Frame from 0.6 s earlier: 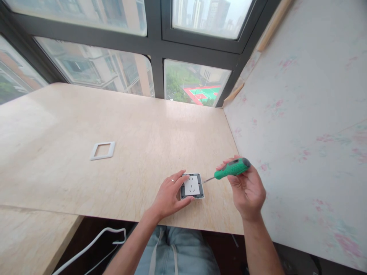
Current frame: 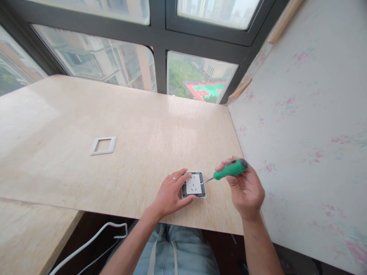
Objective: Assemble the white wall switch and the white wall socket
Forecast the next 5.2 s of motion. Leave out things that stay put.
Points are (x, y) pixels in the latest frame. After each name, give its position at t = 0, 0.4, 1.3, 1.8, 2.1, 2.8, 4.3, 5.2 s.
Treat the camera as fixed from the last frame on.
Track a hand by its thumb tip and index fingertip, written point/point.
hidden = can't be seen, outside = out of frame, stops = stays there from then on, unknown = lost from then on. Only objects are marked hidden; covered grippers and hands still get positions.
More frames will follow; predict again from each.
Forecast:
green-handled screwdriver: (224, 173) (222, 173) (219, 175) (217, 175) (217, 176) (213, 178) (218, 176) (216, 175)
right hand: (228, 174)/(232, 160) (224, 176)/(229, 162) (232, 179)/(230, 160) (221, 174)/(228, 157) (226, 179)/(228, 160) (224, 180)/(223, 160) (241, 178)/(234, 161) (228, 178)/(234, 164)

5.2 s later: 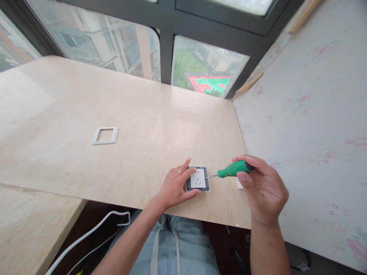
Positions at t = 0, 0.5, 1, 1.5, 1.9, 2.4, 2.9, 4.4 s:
right hand: (238, 174)/(248, 161) (237, 175)/(249, 162) (230, 175)/(249, 160) (243, 176)/(248, 161) (249, 177)/(247, 161) (242, 175)/(248, 161) (234, 177)/(248, 164) (242, 176)/(250, 160)

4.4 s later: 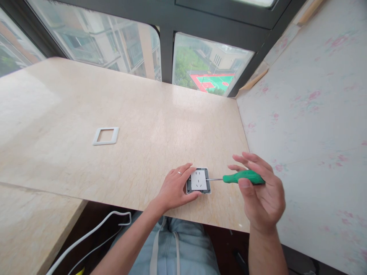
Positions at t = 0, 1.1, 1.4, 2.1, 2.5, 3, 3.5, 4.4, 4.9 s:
green-handled screwdriver: (235, 178) (231, 176) (229, 176) (229, 175) (229, 175) (229, 172) (230, 174) stops
right hand: (244, 180)/(253, 164) (239, 181)/(244, 167) (236, 182)/(240, 168) (238, 181)/(241, 166) (237, 181)/(240, 164) (241, 177)/(239, 158) (252, 177)/(240, 156) (232, 182)/(241, 166) (244, 181)/(241, 161)

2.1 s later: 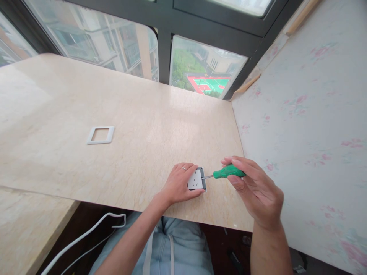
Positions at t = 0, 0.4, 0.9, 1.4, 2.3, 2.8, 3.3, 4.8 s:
green-handled screwdriver: (223, 173) (222, 173) (223, 170) (223, 171) (224, 174) (224, 174) (224, 175) (230, 180)
left hand: (204, 192)/(202, 168) (203, 192)/(202, 168) (204, 194)/(202, 168) (203, 196)/(201, 169) (200, 195)/(201, 169) (201, 195)/(201, 169) (201, 196)/(201, 169) (187, 186)/(188, 168)
right hand: (231, 178)/(234, 164) (230, 179)/(233, 162) (234, 175)/(232, 156) (244, 174)/(233, 154) (226, 179)/(234, 164) (237, 179)/(234, 159) (221, 181)/(233, 163) (250, 181)/(257, 164)

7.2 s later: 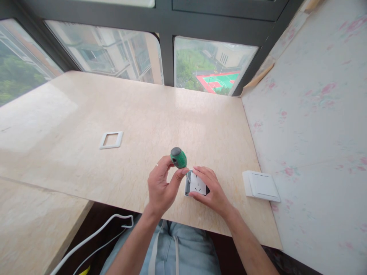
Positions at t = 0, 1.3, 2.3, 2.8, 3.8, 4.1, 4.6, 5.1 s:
green-handled screwdriver: (181, 163) (203, 171) (198, 163) (191, 164) (197, 169) stops
left hand: (185, 170)/(181, 158) (212, 175)/(209, 168) (195, 166)/(201, 157) (173, 144)/(201, 163) (190, 153)/(202, 170) (180, 157)/(202, 163) (184, 153)/(201, 174) (190, 157)/(201, 172)

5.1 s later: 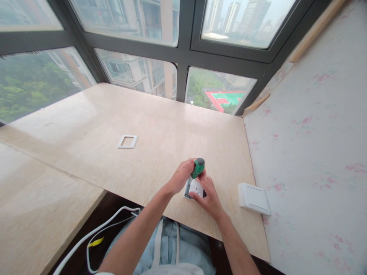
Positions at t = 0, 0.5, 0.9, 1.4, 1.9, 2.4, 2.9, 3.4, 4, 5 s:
left hand: (193, 159)/(200, 174) (206, 174)/(197, 166) (191, 161)/(201, 176) (204, 174)/(195, 165) (186, 159)/(200, 163) (193, 165)/(202, 172) (191, 157)/(202, 173) (189, 160)/(199, 179) (187, 165)/(196, 169) (192, 165)/(196, 167)

